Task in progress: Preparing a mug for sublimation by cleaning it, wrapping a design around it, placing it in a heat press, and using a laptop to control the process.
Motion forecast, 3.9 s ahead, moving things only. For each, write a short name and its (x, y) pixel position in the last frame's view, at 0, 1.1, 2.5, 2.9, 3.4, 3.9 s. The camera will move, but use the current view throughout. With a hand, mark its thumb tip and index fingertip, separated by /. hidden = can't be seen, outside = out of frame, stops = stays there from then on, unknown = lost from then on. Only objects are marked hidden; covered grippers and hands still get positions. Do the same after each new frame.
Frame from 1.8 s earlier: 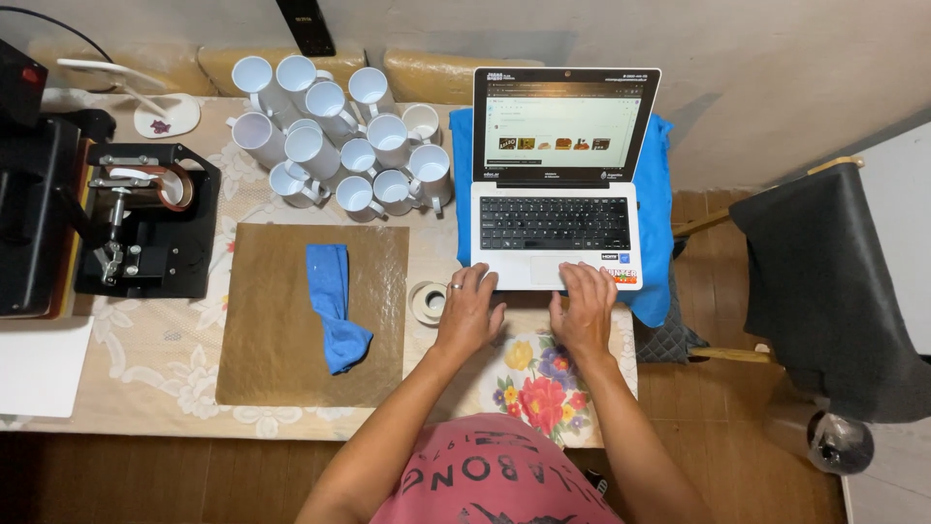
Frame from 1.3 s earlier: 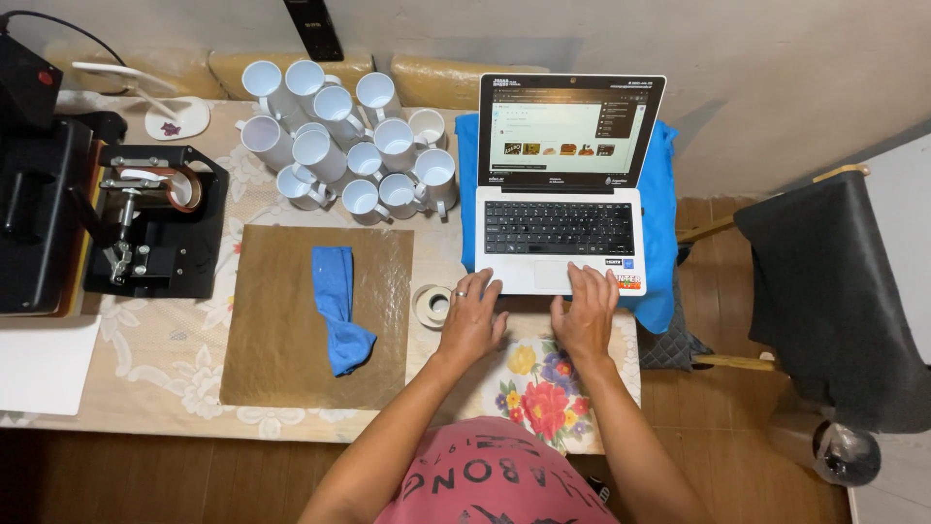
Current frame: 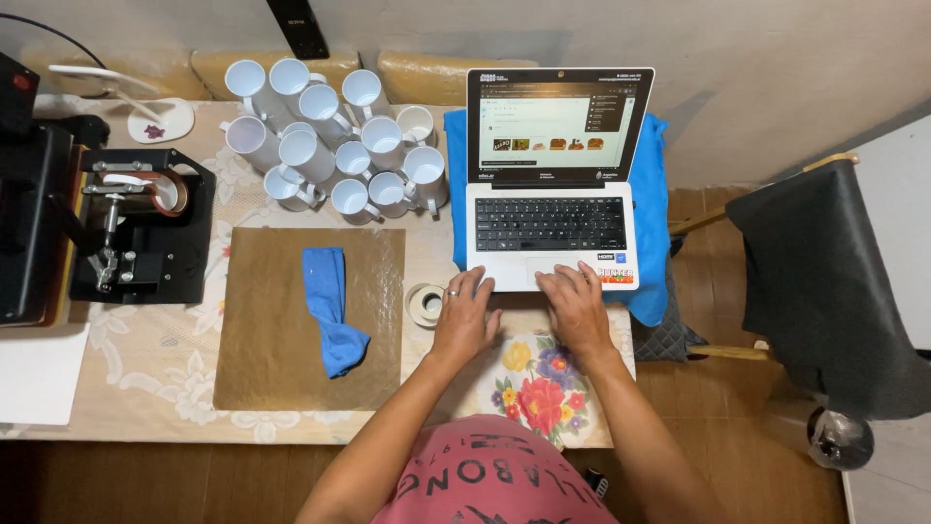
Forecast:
right hand: (547, 290)/(537, 273) (554, 289)/(556, 265) (571, 166)/(599, 132) (569, 158)/(597, 124) (570, 148)/(600, 114) (571, 140)/(602, 106)

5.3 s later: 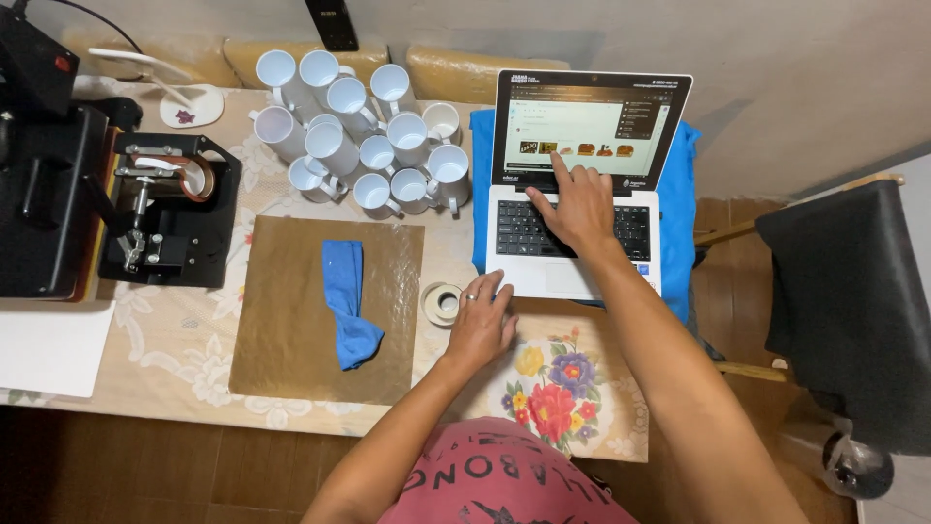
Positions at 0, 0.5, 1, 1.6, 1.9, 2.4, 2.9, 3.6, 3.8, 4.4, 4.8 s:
left hand: (514, 319)/(511, 288) (514, 319)/(512, 289) (514, 320)/(511, 289) (522, 314)/(512, 280) (522, 289)/(507, 250) (477, 293)/(462, 253) (456, 316)/(433, 271) (429, 326)/(407, 282) (440, 327)/(424, 285) (464, 316)/(452, 276) (467, 313)/(454, 268)
right hand: (528, 189)/(554, 154) (551, 187)/(583, 157) (573, 181)/(611, 154) (551, 254)/(555, 239) (471, 347)/(481, 339) (424, 338)/(441, 331) (381, 361)/(401, 366) (351, 373)/(367, 370) (373, 355)/(388, 349) (411, 335)/(420, 331) (411, 358)/(416, 349)

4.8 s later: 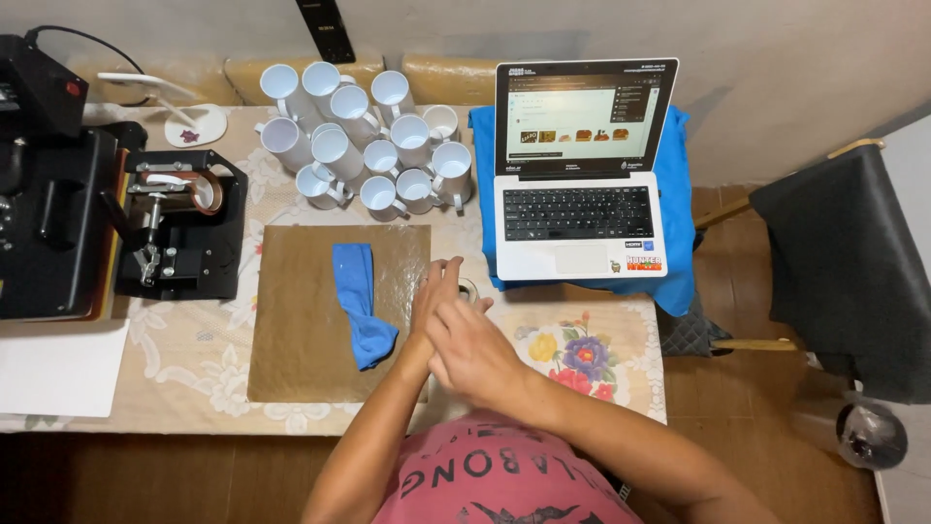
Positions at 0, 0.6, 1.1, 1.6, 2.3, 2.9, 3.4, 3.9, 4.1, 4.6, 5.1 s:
left hand: (481, 303)/(465, 260) (466, 288)/(438, 245) (472, 304)/(459, 265) (470, 306)/(465, 278) (474, 306)/(478, 278) (476, 302)/(480, 277) (479, 297)/(485, 274) (488, 306)/(481, 268) (484, 307)/(477, 272) (472, 296)/(476, 269) (470, 287)/(473, 260)
right hand: (434, 344)/(438, 335) (424, 344)/(434, 330) (430, 358)/(445, 341) (433, 358)/(444, 333) (468, 347)/(456, 333) (469, 346)/(458, 331) (477, 346)/(471, 335) (471, 354)/(463, 340) (471, 350)/(463, 341) (478, 338)/(470, 333) (485, 346)/(477, 343)

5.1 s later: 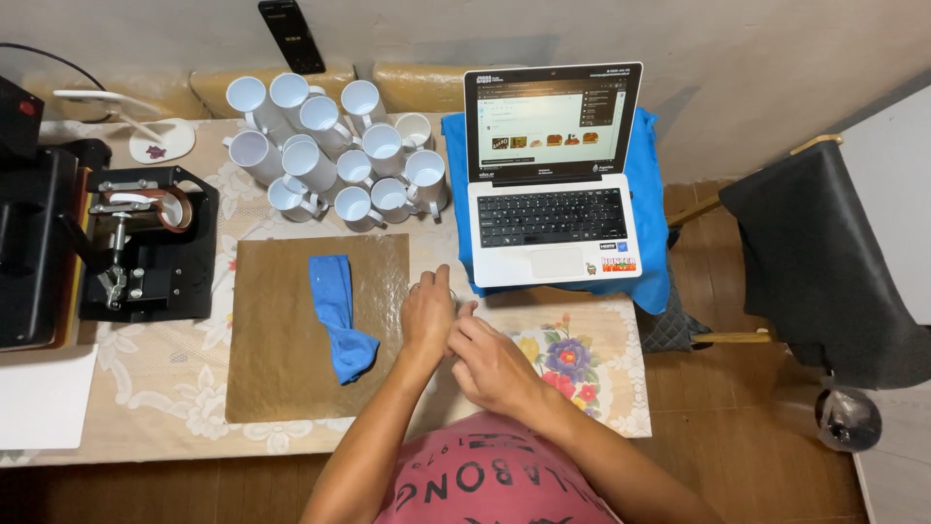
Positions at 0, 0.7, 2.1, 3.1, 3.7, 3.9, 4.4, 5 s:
left hand: (448, 297)/(449, 270) (493, 315)/(470, 284) (494, 348)/(475, 318) (491, 357)/(472, 331) stops
right hand: (464, 356)/(456, 353) (553, 287)/(556, 263) (574, 215)/(590, 190) (532, 180)/(552, 150) (538, 174)/(566, 143) (555, 160)/(588, 131) (559, 146)/(591, 118) (518, 197)/(538, 158)

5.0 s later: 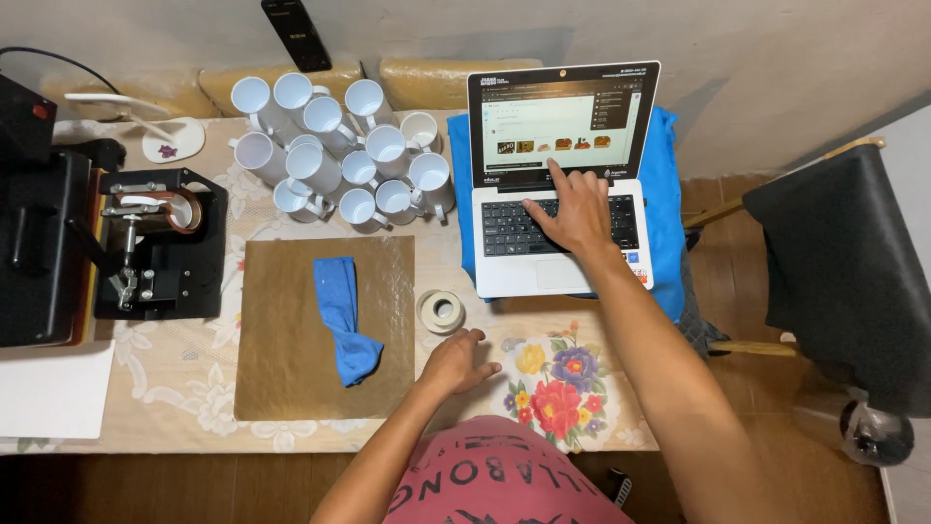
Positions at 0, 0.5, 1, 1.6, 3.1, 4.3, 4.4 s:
left hand: (496, 369)/(481, 340) (491, 369)/(475, 343) (461, 349)/(446, 322) (467, 341)/(450, 316) (486, 375)/(468, 321) (482, 355)/(475, 318) (484, 348)/(482, 323)
right hand: (526, 202)/(549, 161) (491, 272)/(505, 275) (521, 393)/(523, 391) (566, 293)/(558, 270) (566, 293)/(551, 272) (571, 292)/(570, 267) (572, 292)/(574, 265)

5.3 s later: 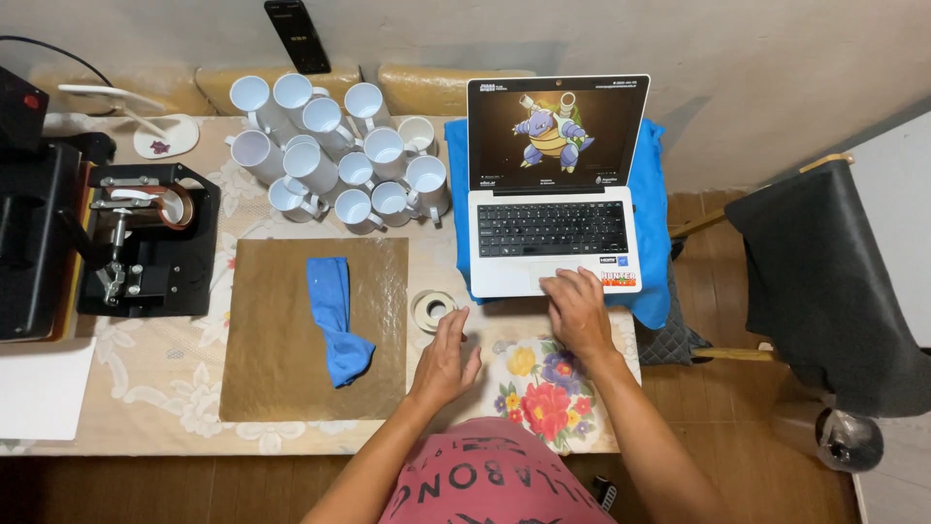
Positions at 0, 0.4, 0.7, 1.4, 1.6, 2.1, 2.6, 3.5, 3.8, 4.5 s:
left hand: (474, 350)/(468, 307) (477, 356)/(470, 311) (479, 359)/(473, 315) (482, 363)/(477, 318) stops
right hand: (551, 296)/(540, 280) (552, 294)/(546, 272) (553, 294)/(546, 274) (553, 294)/(540, 273) (554, 293)/(540, 271) (553, 293)/(541, 268) (551, 295)/(540, 271) (547, 296)/(537, 275) (549, 296)/(540, 274) (554, 292)/(555, 261)

